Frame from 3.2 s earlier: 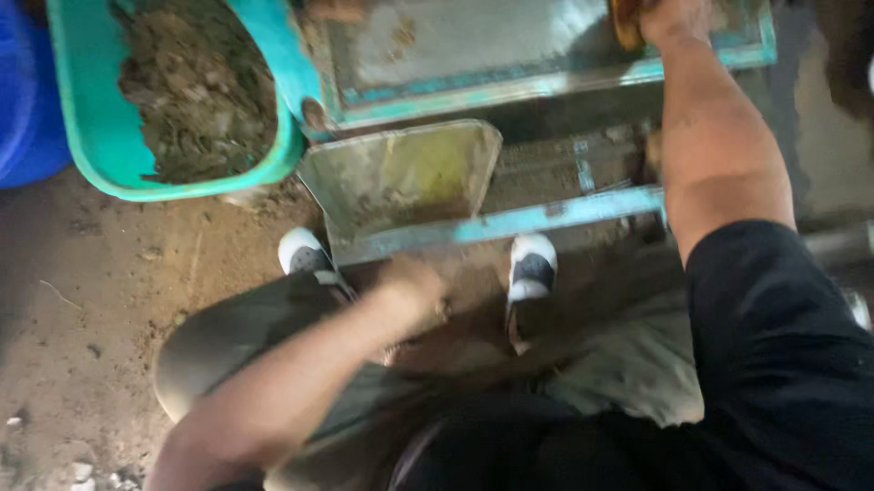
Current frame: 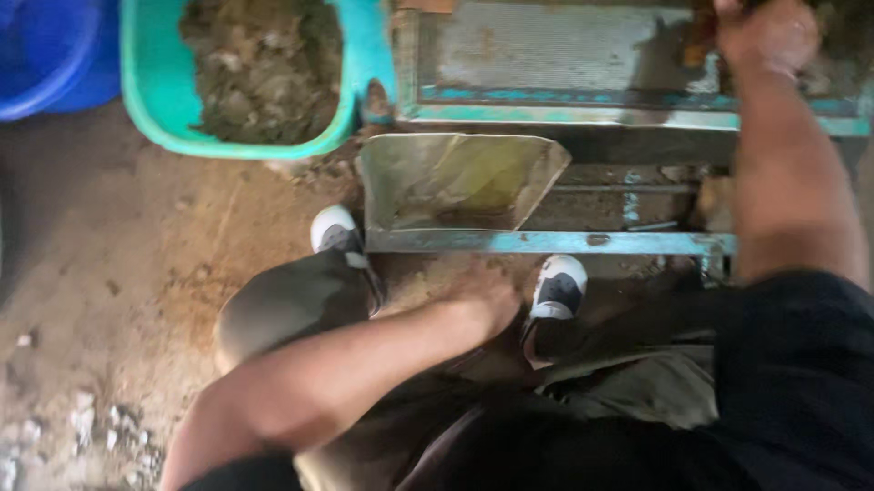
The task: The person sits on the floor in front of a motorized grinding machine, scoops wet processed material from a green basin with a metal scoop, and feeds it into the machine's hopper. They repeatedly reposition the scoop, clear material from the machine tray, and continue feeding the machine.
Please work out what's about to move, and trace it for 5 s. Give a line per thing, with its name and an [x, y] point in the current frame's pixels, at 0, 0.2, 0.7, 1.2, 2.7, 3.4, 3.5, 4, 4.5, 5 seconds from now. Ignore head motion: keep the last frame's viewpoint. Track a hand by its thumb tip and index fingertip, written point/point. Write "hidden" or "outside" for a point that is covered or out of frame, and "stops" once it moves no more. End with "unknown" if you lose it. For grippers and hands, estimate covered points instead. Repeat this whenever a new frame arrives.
left hand: [503, 307]/[509, 295] [504, 305]/[505, 296] [451, 301]/[450, 283] [453, 322]/[457, 311] [443, 301]/[456, 289] [444, 301]/[458, 290] [445, 299]/[457, 291] [454, 302]/[462, 296] [459, 302]/[470, 295] [466, 295]/[478, 284]
right hand: [710, 4]/[783, 8] [672, 83]/[718, 92] [546, 258]/[555, 214] [523, 312]/[521, 267] [500, 177]/[497, 160] [505, 253]/[510, 224] [502, 248]/[506, 215] stops

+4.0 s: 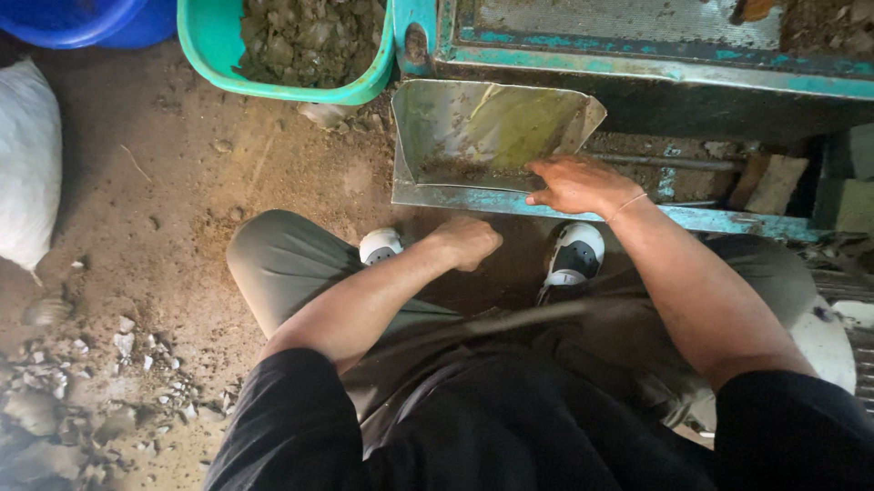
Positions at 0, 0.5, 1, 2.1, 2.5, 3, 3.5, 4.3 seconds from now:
left hand: [473, 256]/[482, 252] [478, 257]/[489, 251] [486, 249]/[498, 239] [494, 241]/[501, 237] stops

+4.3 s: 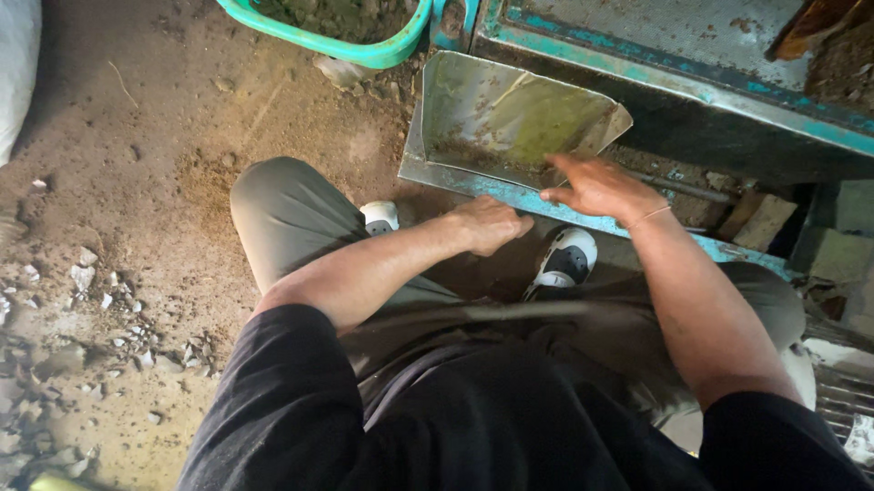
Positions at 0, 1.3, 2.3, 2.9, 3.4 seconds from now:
left hand: [500, 235]/[512, 228] [485, 240]/[503, 231] [489, 239]/[508, 234] [492, 238]/[507, 233] [506, 259]/[515, 246]
right hand: [542, 197]/[549, 154] [542, 167]/[527, 131] [536, 171]/[529, 138] [532, 160]/[526, 123] [542, 162]/[546, 118]

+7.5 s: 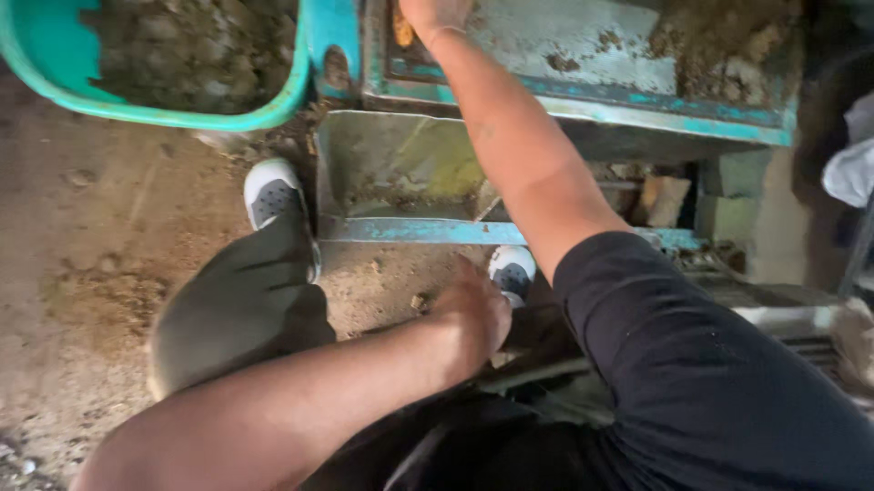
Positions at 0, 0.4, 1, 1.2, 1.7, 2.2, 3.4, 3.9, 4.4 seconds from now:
brown wooden scraper: hidden [620, 61] [665, 31] stops
left hand: [480, 328]/[485, 303] [460, 341]/[472, 310] [477, 264]/[479, 247] [462, 258]/[464, 244] [369, 301]/[376, 288] [380, 275]/[382, 271] [377, 239]/[395, 221] [378, 261]/[387, 246] [392, 286]/[393, 274]

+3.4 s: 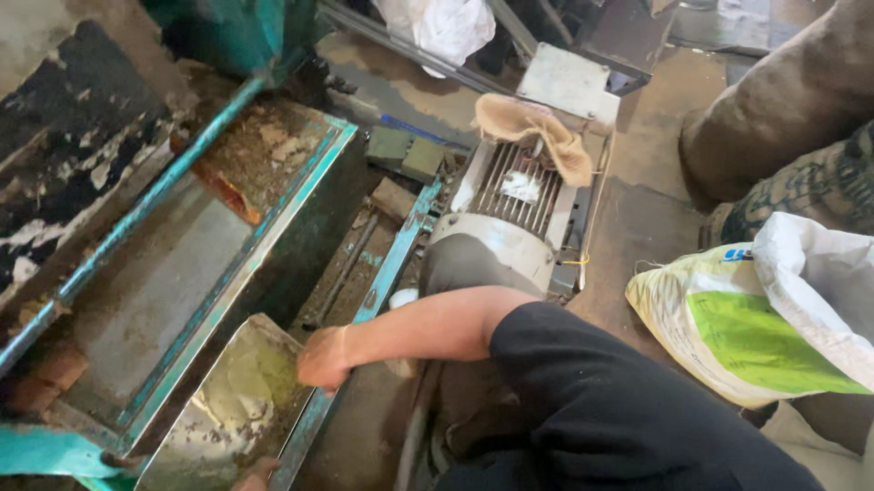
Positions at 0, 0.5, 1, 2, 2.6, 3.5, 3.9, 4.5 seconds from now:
left hand: [285, 476]/[283, 449] [298, 487]/[294, 469] [318, 486]/[312, 478] [368, 459]/[366, 443] [365, 449]/[365, 454] [439, 429]/[440, 404] [417, 443]/[424, 434] outside
right hand: [333, 399]/[320, 379] [340, 408]/[324, 384] [347, 414]/[326, 387] [315, 390]/[304, 367] [314, 388]/[305, 365] [312, 394]/[300, 371] [308, 384]/[312, 361] [313, 389]/[291, 367]

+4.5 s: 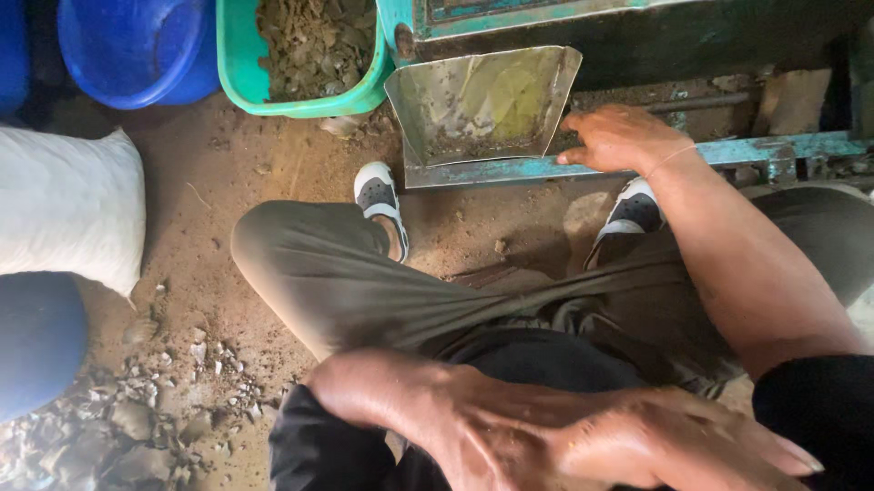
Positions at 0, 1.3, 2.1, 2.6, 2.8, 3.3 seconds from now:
left hand: outside outside outside outside outside [504, 308]/[517, 268]

